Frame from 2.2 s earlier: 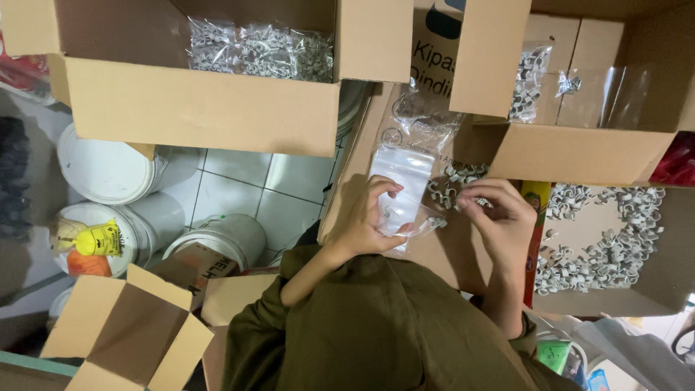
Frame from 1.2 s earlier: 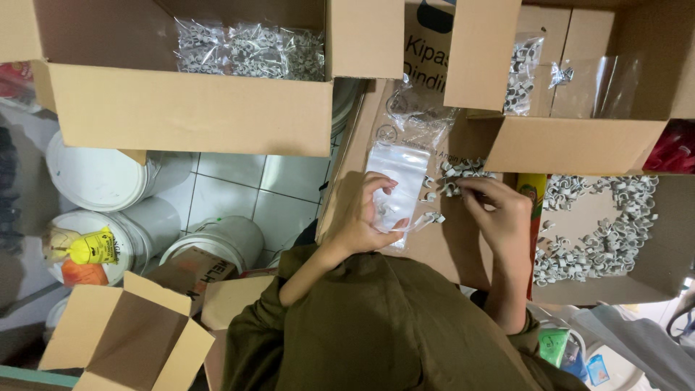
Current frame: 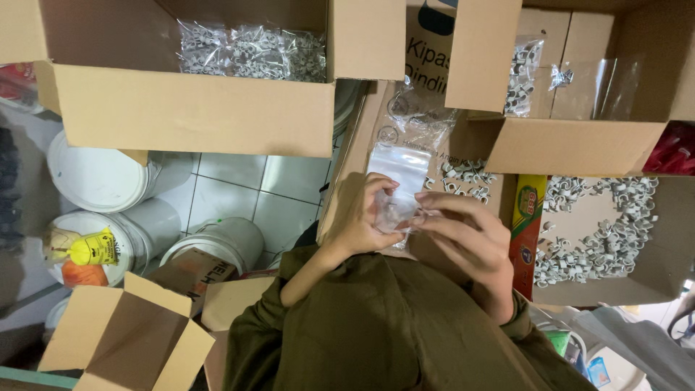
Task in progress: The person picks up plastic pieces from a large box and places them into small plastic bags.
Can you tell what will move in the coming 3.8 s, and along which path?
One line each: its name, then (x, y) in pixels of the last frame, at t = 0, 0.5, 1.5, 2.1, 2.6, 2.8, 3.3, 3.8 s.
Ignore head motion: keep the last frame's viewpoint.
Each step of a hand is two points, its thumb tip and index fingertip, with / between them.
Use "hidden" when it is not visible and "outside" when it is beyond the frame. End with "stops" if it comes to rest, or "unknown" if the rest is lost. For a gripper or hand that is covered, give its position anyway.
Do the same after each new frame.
right hand: (418, 231)/(416, 216) (446, 222)/(446, 202) (452, 207)/(449, 190) (453, 210)/(453, 189) (438, 218)/(444, 206) (439, 217)/(442, 203) (438, 215)/(441, 201) (435, 224)/(438, 210)

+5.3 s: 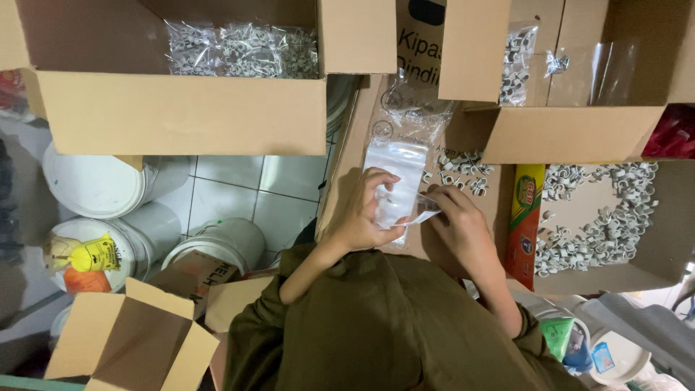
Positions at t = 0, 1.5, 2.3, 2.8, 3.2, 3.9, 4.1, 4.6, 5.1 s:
right hand: (432, 219)/(430, 197) (451, 193)/(452, 175) (435, 202)/(433, 190) (433, 214)/(440, 207) (434, 224)/(428, 215) (444, 183)/(447, 164) (443, 182)/(446, 170) (451, 186)/(455, 181) (427, 229)/(423, 220)

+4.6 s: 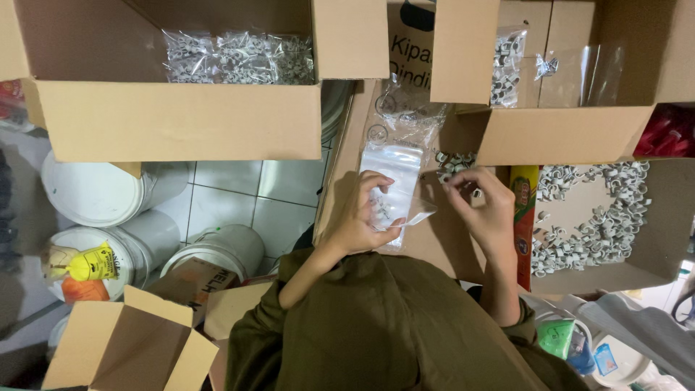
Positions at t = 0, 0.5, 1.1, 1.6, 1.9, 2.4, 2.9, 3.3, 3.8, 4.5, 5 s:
small clear bag of grey clips: (388, 211) (393, 210) (393, 207) (391, 198) (398, 204) (404, 201) (399, 200) (395, 196) (391, 204) stops
left hand: (402, 224)/(389, 181) (401, 227)/(391, 180) (400, 227)/(392, 181) (414, 217)/(384, 182) (414, 228)/(383, 167) (402, 214)/(403, 194) (395, 206)/(400, 195) (382, 206)/(394, 197) (379, 234)/(395, 223) (373, 209)/(370, 202) (373, 207)/(361, 179)
right hand: (450, 188)/(454, 182) (427, 230)/(423, 220) (422, 235)/(422, 221) (388, 232)/(433, 158) (415, 192)/(414, 182) (414, 206)/(416, 192) (414, 198)/(411, 190) (412, 224)/(404, 211) (411, 243)/(398, 225) (410, 204)/(411, 199) (407, 198)/(426, 185)

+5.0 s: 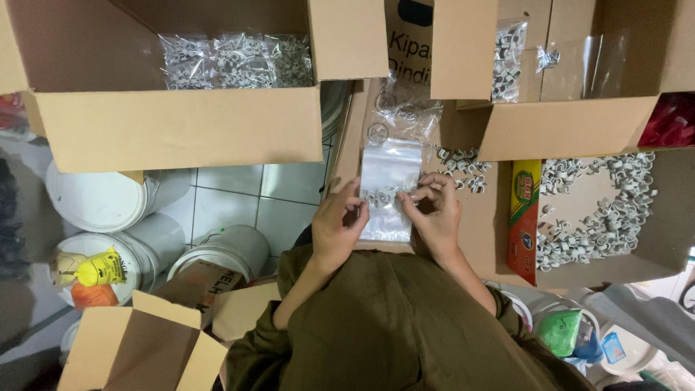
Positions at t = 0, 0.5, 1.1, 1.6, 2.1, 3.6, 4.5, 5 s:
small clear bag of grey clips: (384, 201) (391, 203) (388, 206) (436, 203) (433, 116) (453, 52) (452, 44) (452, 44)
pack of empty plastic bags: (391, 167) (391, 167) (391, 167) (391, 167) (391, 167) (391, 167) (391, 167) (345, 212)
left hand: (369, 206)/(355, 179) (379, 217)/(390, 198) (383, 223)/(376, 194) (416, 215)/(422, 186) (444, 185)/(442, 133) (454, 158)/(459, 129) (388, 199)/(376, 166) (358, 226)/(351, 177)
right hand: (403, 196)/(421, 183) (401, 201)/(410, 190) (404, 209)/(401, 193) (452, 218)/(448, 186) (454, 109)/(452, 98) (493, 52)/(488, 32) (506, 234)/(508, 208) (388, 232)/(390, 204)

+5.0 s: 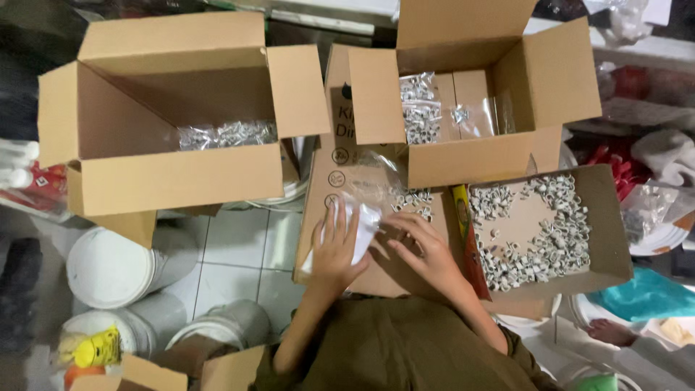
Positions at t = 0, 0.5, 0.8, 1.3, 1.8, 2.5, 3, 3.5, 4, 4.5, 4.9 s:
pack of empty plastic bags: (347, 226) (339, 254) (335, 257) (335, 264) (332, 265) (333, 263) (331, 260) (324, 232) (345, 198) (339, 189) (339, 189)
small clear plastic bag: hidden hidden hidden hidden hidden hidden (379, 259) (422, 221) (392, 250) (380, 248) (388, 260)
left hand: (366, 252)/(353, 207) (350, 287)/(329, 238) (347, 286)/(326, 239) (341, 296)/(333, 239) (339, 296)/(337, 234) (341, 294)/(334, 233) (343, 290)/(333, 231) (342, 254)/(320, 218) (366, 175)/(339, 148) (374, 252)/(374, 247) (382, 264)/(380, 261)
right hand: (391, 246)/(389, 221) (385, 244)/(403, 208) (401, 243)/(399, 237) (401, 270)/(392, 254) (378, 290)/(347, 268) (382, 283)/(346, 262) (394, 270)/(385, 260) (443, 252)/(452, 250) (411, 248)/(407, 249) (399, 246)/(404, 228) (408, 256)/(413, 244)

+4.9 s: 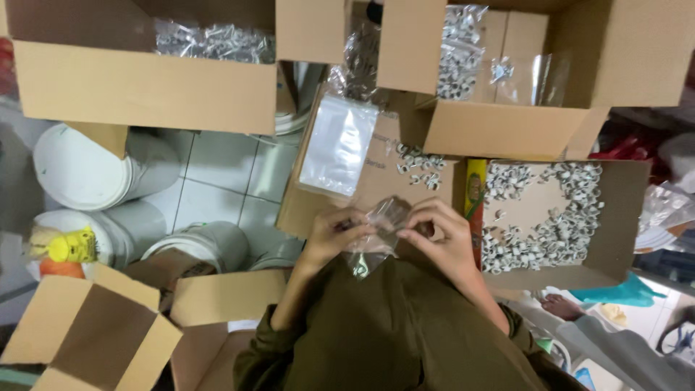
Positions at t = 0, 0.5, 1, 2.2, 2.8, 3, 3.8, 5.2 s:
small clear plastic bag: (377, 230) (387, 248) (392, 243) (395, 242) (402, 245) (398, 238) (394, 236) (389, 236)
handful of grey plastic clips: (507, 180) (507, 180) (507, 180) (507, 180) (507, 180) (507, 180) (490, 225) (421, 177)
left hand: (369, 231)/(368, 227) (374, 246)/(371, 230) (398, 269)/(387, 207) (404, 248)/(408, 214) (405, 244)/(391, 215) (401, 248)/(389, 217) (403, 243)/(384, 211) (389, 254)/(377, 225)
right hand: (399, 232)/(407, 220) (406, 272)/(419, 250) (422, 253)/(420, 241) (407, 256)/(401, 232) (421, 279)/(421, 265) (476, 254)/(476, 243) (485, 242)/(484, 208) (443, 254)/(446, 218)

